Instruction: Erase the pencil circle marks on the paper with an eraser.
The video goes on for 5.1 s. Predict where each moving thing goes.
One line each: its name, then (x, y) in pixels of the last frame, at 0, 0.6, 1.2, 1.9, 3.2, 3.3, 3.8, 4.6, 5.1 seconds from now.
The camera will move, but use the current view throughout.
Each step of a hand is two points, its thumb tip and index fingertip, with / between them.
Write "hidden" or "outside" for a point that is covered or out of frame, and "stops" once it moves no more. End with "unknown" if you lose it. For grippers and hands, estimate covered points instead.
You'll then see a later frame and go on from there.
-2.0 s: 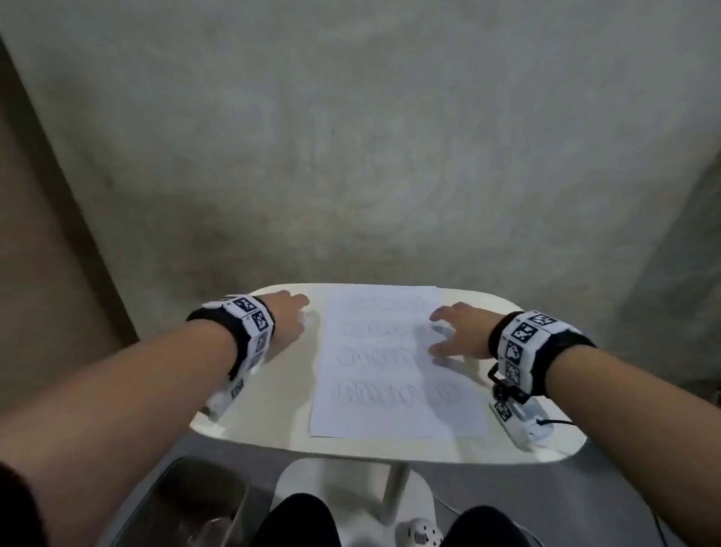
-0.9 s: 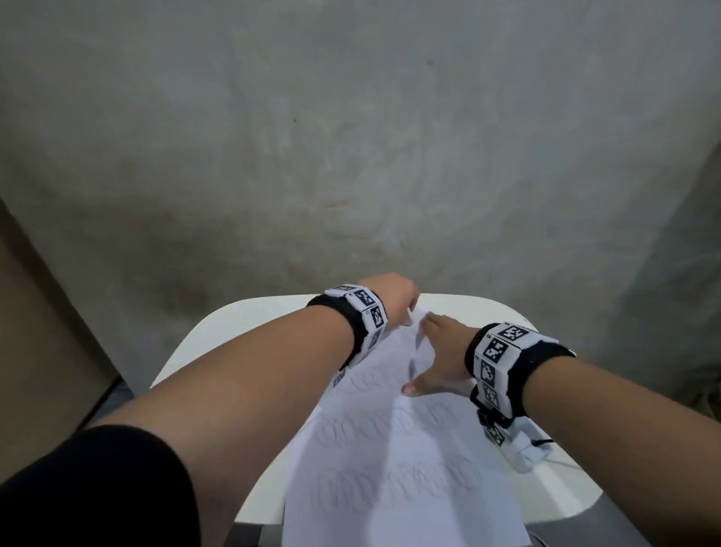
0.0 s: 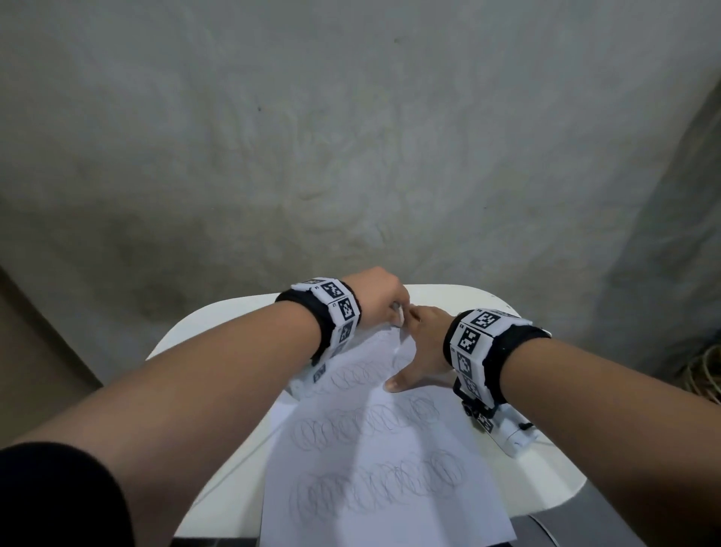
small white eraser: (397, 317) (390, 320) (400, 323) (395, 316) (396, 315) (391, 319) (391, 324) (395, 326) (384, 334)
left hand: (395, 317)/(402, 315) (392, 320)/(401, 314) (397, 326)/(408, 324) (392, 311)/(403, 311) (393, 313)/(402, 313) (386, 315)/(397, 315) (388, 317)/(403, 318) (391, 323)/(403, 323) (382, 335)/(393, 331)
right hand: (383, 384)/(400, 313) (404, 380)/(408, 307) (404, 383)/(402, 307) (403, 384)/(406, 322) (402, 386)/(407, 316) stops

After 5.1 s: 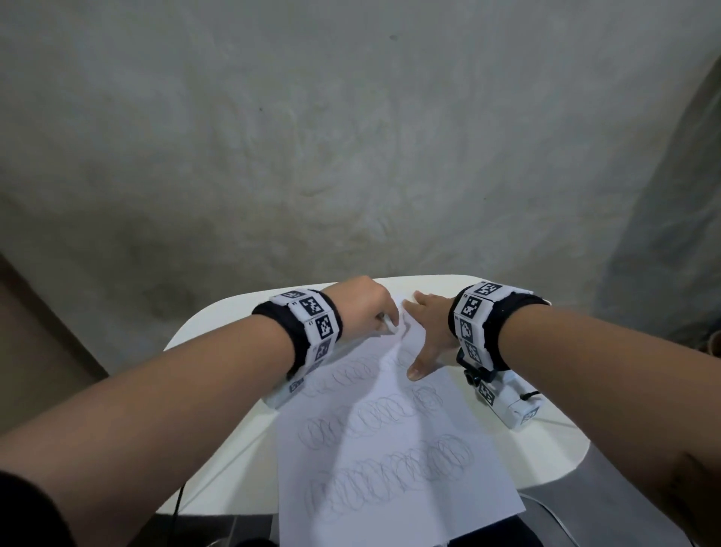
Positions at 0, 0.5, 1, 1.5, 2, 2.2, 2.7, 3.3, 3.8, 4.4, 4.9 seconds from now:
small white eraser: (389, 324) (373, 325) (368, 331) (375, 316) (362, 320) (379, 310) (359, 333) (369, 319) (355, 321) (367, 316) (356, 326)
left hand: (386, 324)/(397, 321) (367, 323)/(381, 321) (364, 329)/(378, 329) (373, 309)/(384, 308) (353, 314)/(370, 316) (375, 302)/(385, 300) (347, 329)/(366, 333) (358, 314)/(375, 317) (341, 315)/(358, 323) (360, 308)/(371, 310) (350, 322)/(365, 322)
right hand: (407, 377)/(405, 294) (400, 380)/(390, 302) (399, 381)/(389, 299) (399, 381)/(389, 308) (399, 381)/(391, 301) (399, 379)/(390, 303) (398, 381)/(391, 300) (400, 379)/(389, 300) (401, 380)/(391, 300) (402, 380)/(387, 302) (373, 382)/(362, 306)

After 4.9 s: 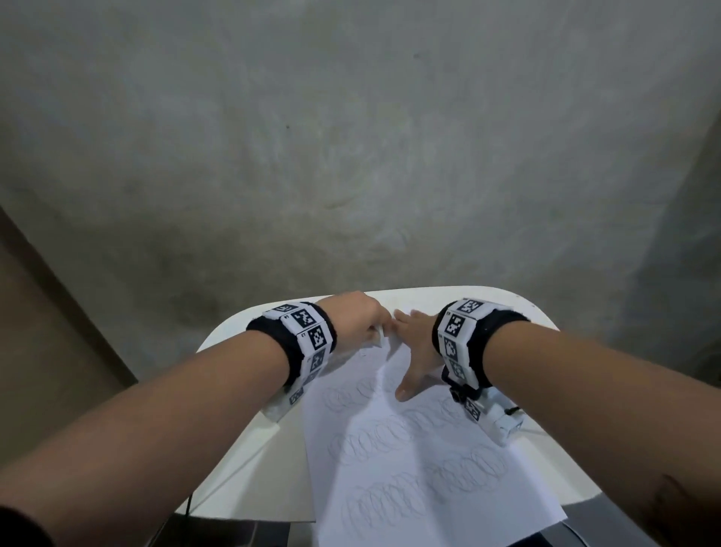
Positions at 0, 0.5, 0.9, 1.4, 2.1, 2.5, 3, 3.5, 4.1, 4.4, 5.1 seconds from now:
small white eraser: (379, 336) (378, 338) (378, 339) (364, 351) (365, 352) (354, 337) (373, 327) (352, 336) (366, 334) (348, 342) (353, 341)
left hand: (372, 332)/(387, 332) (372, 334)/(384, 337) (368, 336)/(382, 343) (348, 346)/(367, 355) (353, 344)/(368, 353) (348, 324)/(364, 334) (365, 317)/(378, 321) (343, 329)/(357, 335) (356, 324)/(370, 332) (337, 333)/(352, 343) (349, 330)/(362, 337)

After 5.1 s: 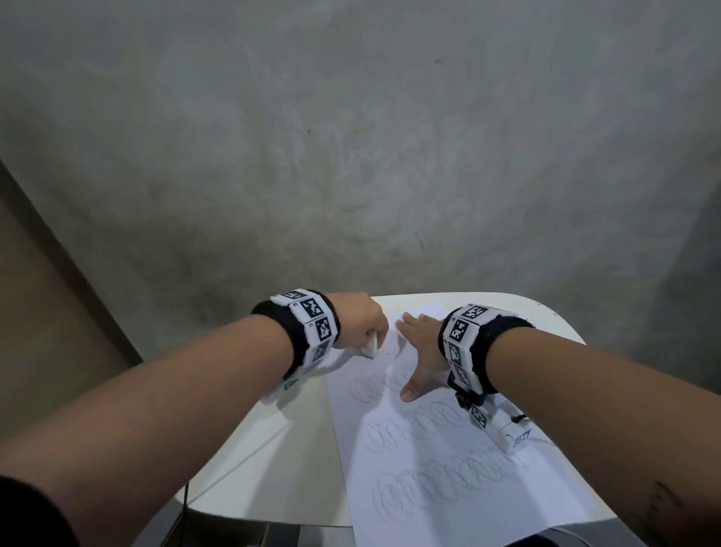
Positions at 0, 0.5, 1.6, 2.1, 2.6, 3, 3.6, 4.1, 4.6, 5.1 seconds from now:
small white eraser: (371, 345) (385, 334) (362, 355) (360, 356) (366, 346) (353, 354) (360, 339) (357, 335) (339, 345) (329, 351)
left hand: (366, 334)/(379, 342) (379, 330)/(389, 331) (357, 348)/(365, 353) (354, 350)/(363, 356) (359, 343)/(369, 345) (348, 350)/(356, 352) (351, 334)/(359, 340) (350, 329)/(358, 333) (330, 340)/(338, 346) (320, 344)/(330, 353)

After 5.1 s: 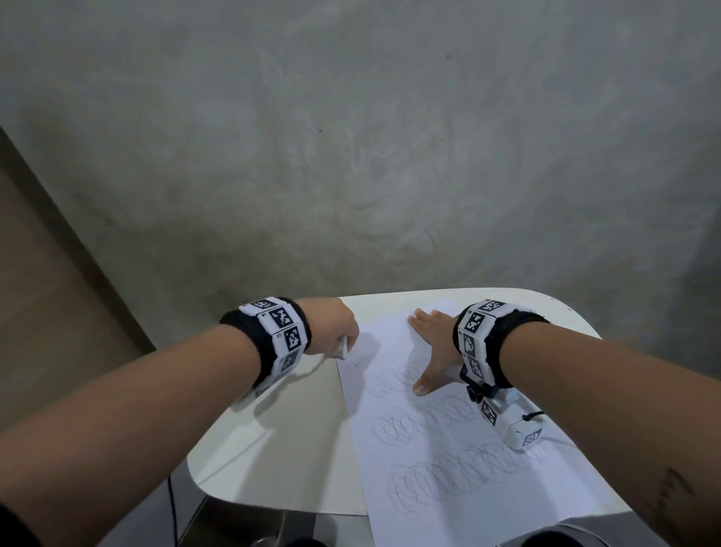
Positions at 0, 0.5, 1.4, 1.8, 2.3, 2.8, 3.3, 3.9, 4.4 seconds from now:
small white eraser: (342, 347) (370, 344) (383, 326) (390, 328) (386, 339) (372, 323) (381, 322) (357, 354) (351, 356)
left hand: (334, 340)/(344, 349) (361, 340)/(371, 344) (375, 324)/(383, 326) (381, 321)/(391, 324) (379, 335)/(388, 338) (367, 322)/(377, 321) (389, 331)/(373, 315) (361, 407)/(340, 330) (360, 408)/(344, 329)
right hand: (412, 390)/(412, 314) (412, 391)/(412, 312) (411, 391)/(411, 314) (411, 389)/(411, 316) (412, 390)/(412, 312) (411, 387)/(414, 313) (379, 320)/(384, 331) (361, 347)/(371, 352) (350, 352)/(355, 352)

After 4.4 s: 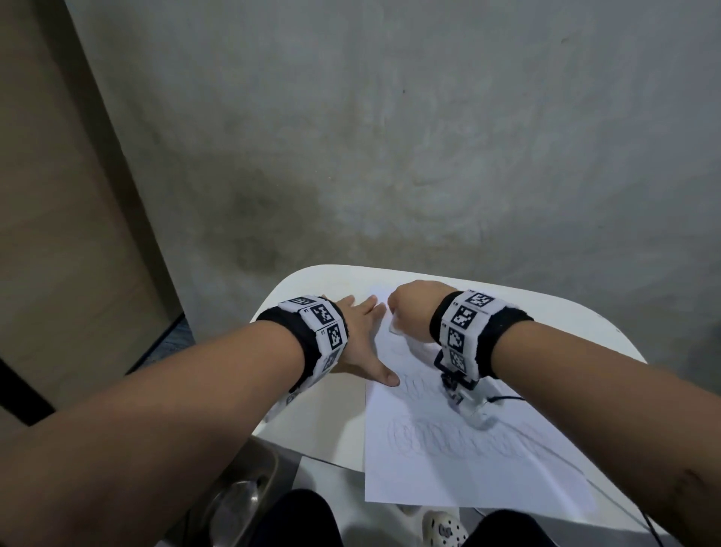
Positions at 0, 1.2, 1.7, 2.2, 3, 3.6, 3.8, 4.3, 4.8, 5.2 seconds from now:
small white eraser: (393, 327) (392, 339) (387, 351) hidden hidden hidden (433, 334) (446, 335) (453, 336) (435, 358)
right hand: (394, 323)/(396, 324) (396, 340)/(403, 342) (393, 342)/(393, 343) (400, 336)/(405, 337) (417, 331)/(426, 332) (413, 349)/(422, 350) (438, 329)/(442, 333) (447, 330)/(453, 331) (455, 328)/(463, 332) (447, 343)/(454, 349)

